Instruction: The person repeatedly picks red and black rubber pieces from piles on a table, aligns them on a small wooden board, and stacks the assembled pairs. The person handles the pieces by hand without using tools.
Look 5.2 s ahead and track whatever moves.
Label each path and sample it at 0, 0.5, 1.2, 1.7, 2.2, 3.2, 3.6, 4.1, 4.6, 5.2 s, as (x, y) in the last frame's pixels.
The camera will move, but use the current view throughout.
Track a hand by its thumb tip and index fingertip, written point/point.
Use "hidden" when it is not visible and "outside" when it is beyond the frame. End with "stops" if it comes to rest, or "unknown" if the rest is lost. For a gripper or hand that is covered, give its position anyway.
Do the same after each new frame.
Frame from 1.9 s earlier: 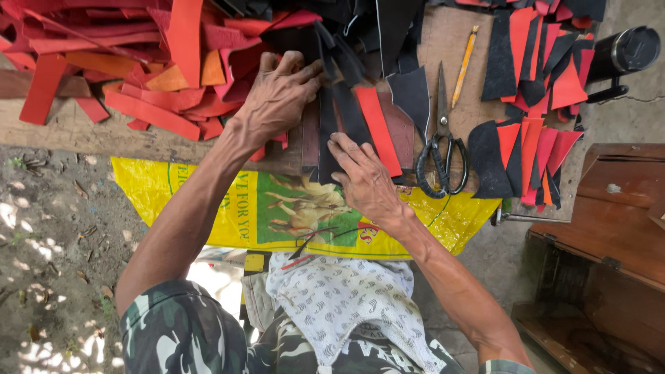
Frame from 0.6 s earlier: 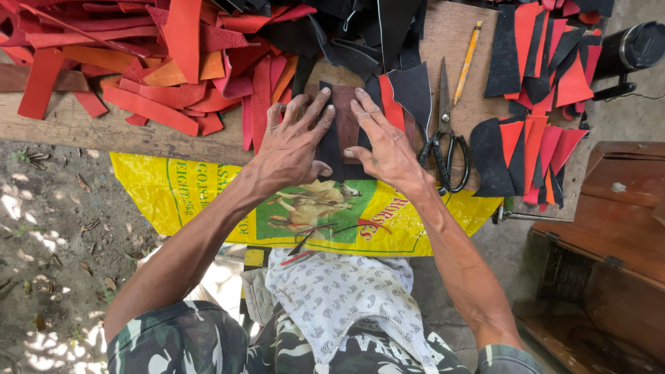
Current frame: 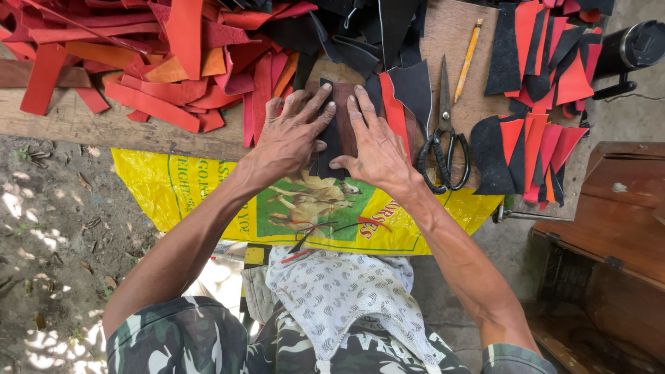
black tapered rubber strip with tan back: (328, 130) (328, 131) (327, 130) (328, 129) (326, 132) (328, 130) (328, 129) (332, 126) (338, 132) (333, 147)
left hand: (322, 154)/(332, 105) (323, 154)/(328, 97) (322, 122)/(327, 92) (324, 135)/(324, 97) (325, 165)/(326, 95) (317, 97)/(319, 71) (324, 112)/(328, 97) (325, 116)/(331, 94) (337, 121)/(334, 95) (328, 122)/(326, 102)
right hand: (331, 167)/(353, 97) (333, 177)/(348, 101) (334, 175)/(330, 122) (335, 174)/(331, 120) (350, 169)/(356, 116) (345, 192)/(336, 162) (351, 193)/(338, 160) (353, 192)/(341, 166) (342, 180)/(341, 178) (343, 191)/(339, 200)

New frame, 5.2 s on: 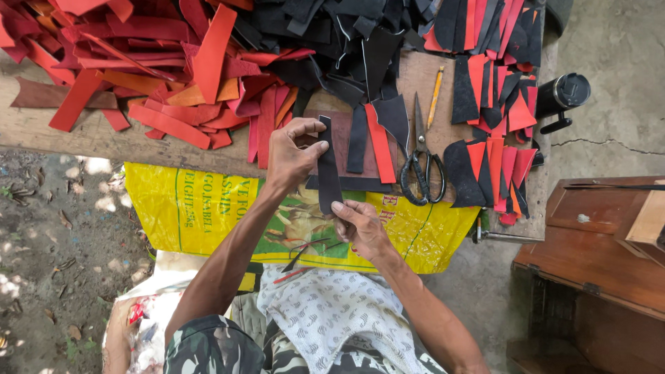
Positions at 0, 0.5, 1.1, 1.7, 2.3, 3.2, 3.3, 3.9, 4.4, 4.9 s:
black tapered rubber strip with tan back: (328, 166) (322, 173) (326, 185) (333, 186) (330, 180) (355, 204) (357, 206) (352, 204) (358, 206) (355, 201)
left hand: (324, 145)/(323, 129) (321, 151)/(319, 137) (325, 153)/(315, 144) (330, 150)/(328, 144) (333, 134)/(323, 113) outside outside outside outside outside
right hand: (337, 205)/(332, 214) (333, 214)/(328, 224) (337, 226)/(334, 238) (344, 222)/(337, 229) (333, 204)/(325, 214) (345, 205)/(340, 208) (346, 203)/(342, 208) (338, 201)/(337, 205) (340, 200)/(338, 206) (338, 195)/(337, 204)

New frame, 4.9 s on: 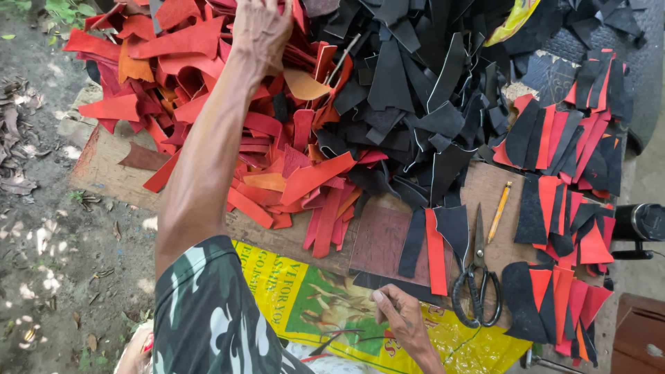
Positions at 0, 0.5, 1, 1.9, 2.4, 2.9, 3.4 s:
black tapered rubber strip with tan back: (392, 303) (389, 300) (379, 288) (381, 238) (397, 244) (403, 260) (420, 67)
bunch of red rubber pieces: (283, 36) (295, 27) (300, 124) (287, 126) (300, 129) stops
left hand: (272, 45)/(276, 1) (257, 4)/outside (294, 123)/(303, 97) (276, 164)/(289, 101) (389, 253)/(382, 231) (395, 259)/(399, 250) (370, 259)/(369, 245)
right hand: (376, 295)/(372, 301) (375, 291)/(372, 296) (367, 284)/(367, 287) (388, 271)/(384, 256) (436, 289)/(436, 280) (420, 275)/(418, 259) (472, 63)/(443, 55)

